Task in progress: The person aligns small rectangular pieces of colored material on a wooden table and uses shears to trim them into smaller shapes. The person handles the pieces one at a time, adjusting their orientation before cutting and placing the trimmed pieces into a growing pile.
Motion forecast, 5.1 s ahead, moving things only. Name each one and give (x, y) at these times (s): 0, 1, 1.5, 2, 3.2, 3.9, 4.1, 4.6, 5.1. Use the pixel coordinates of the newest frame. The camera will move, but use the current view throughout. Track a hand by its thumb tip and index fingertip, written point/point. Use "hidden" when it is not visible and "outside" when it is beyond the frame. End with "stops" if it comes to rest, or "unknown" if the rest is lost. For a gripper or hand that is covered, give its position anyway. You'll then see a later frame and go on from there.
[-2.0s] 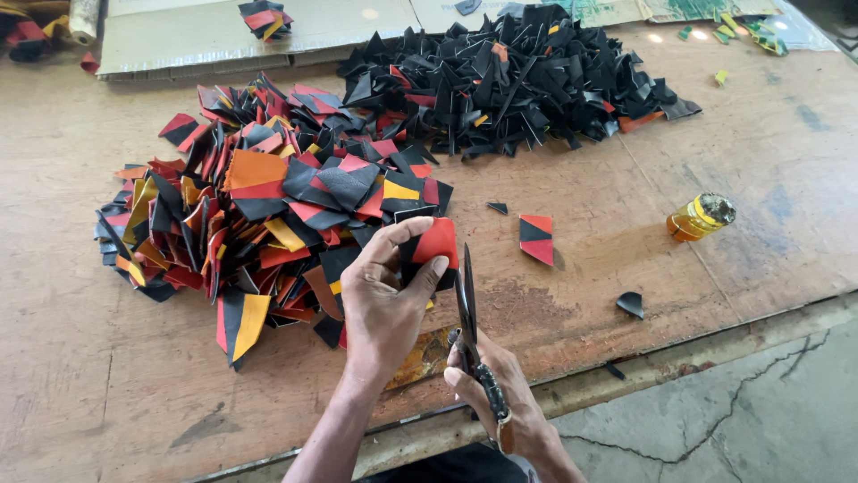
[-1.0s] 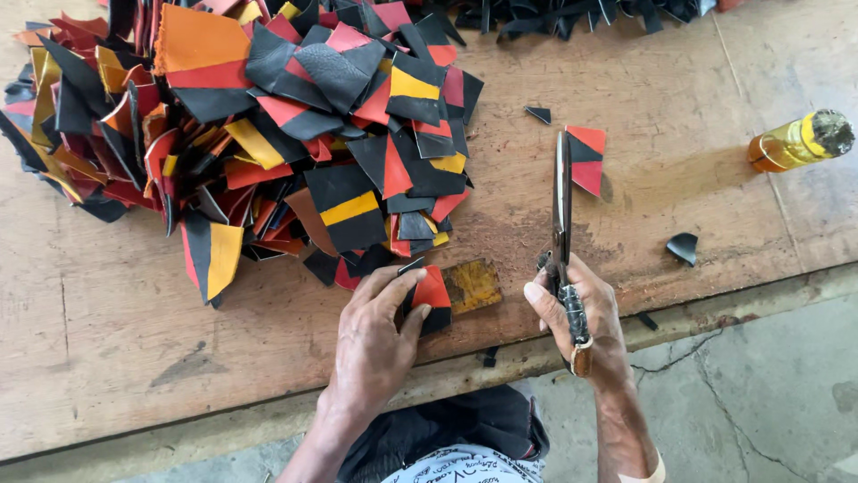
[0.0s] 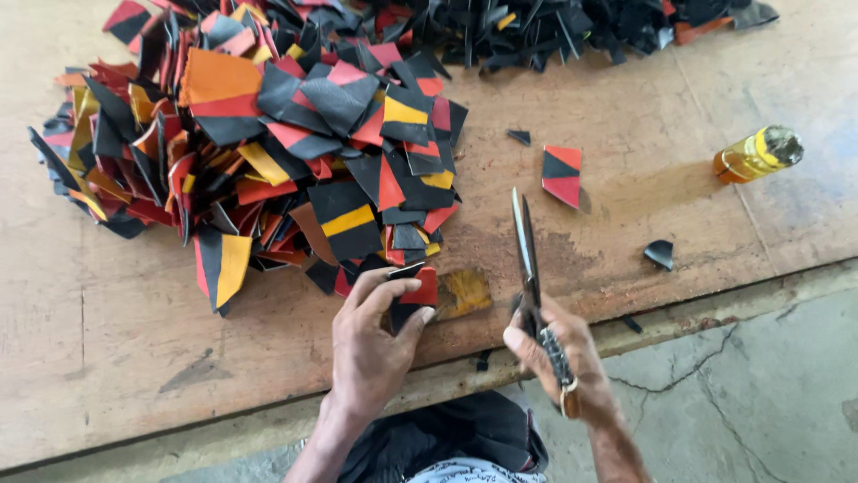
large metal shears: (535, 306) (484, 301) (485, 298) (486, 292) (579, 264) (616, 263) (618, 267) (715, 295) (673, 283)
red and black piece: (416, 293) (440, 189) (441, 185) (454, 193) (476, 221) (607, 163) stops
left hand: (427, 311)/(414, 281) (454, 214)/(443, 172) (455, 212)/(444, 168) (470, 219)/(462, 173) (477, 246)/(474, 196) (500, 169)/(505, 137) (556, 196)/(576, 178) (654, 282)/(680, 249) (535, 189)/(543, 176)
right hand: (507, 334)/(517, 332) (463, 328)/(480, 331) (467, 319)/(482, 326) (463, 314)/(478, 325) (544, 279)/(541, 282) (588, 276)/(584, 282) (589, 277)/(586, 285) (659, 308)/(655, 315) (627, 305)/(626, 312)

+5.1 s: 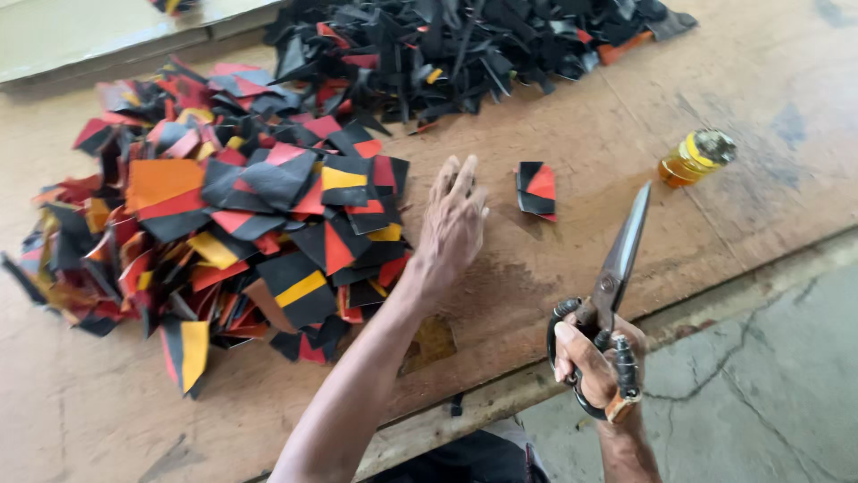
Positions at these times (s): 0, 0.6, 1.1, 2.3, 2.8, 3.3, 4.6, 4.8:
large metal shears: (603, 302) (520, 291) (530, 297) (423, 380) (425, 371) (439, 359) stops
black piece with yellow stripe: (343, 180) (342, 178) (366, 251) (347, 301) (349, 291) (356, 282) (362, 287) (361, 287)
left hand: (478, 225)/(483, 212) (359, 203)/(323, 189) (366, 272)/(338, 238) (367, 324)/(343, 281) (369, 315)/(346, 268) (375, 307)/(351, 257) (382, 316)/(359, 263) (381, 316)/(358, 264)
right hand: (565, 329)/(567, 335) (497, 314)/(500, 316) (505, 312)/(505, 316) (401, 429)/(419, 405) (407, 414)/(426, 400) (422, 389)/(441, 389) (425, 371)/(437, 378) (425, 372)/(442, 383)

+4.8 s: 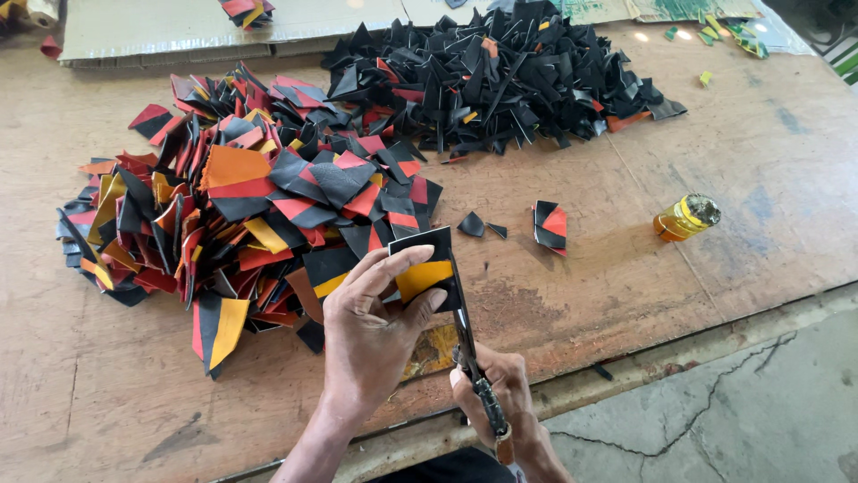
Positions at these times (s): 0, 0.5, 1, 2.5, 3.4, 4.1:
large metal shears: (468, 354) (472, 344) (478, 345) (463, 346) (463, 351) (466, 336)
black piece with yellow stripe: (425, 272) (435, 282) (452, 297) (420, 253) (419, 254) (435, 272)
left hand: (442, 299)/(431, 249) (452, 309)/(439, 258) (468, 323)/(459, 273) (442, 279)/(419, 233) (440, 280)/(420, 231) (450, 290)/(436, 250)
right hand: (457, 368)/(470, 382) (455, 356)/(466, 367) (457, 357)/(462, 358) (439, 373)/(456, 379) (446, 365)/(462, 383) (446, 359)/(456, 364)

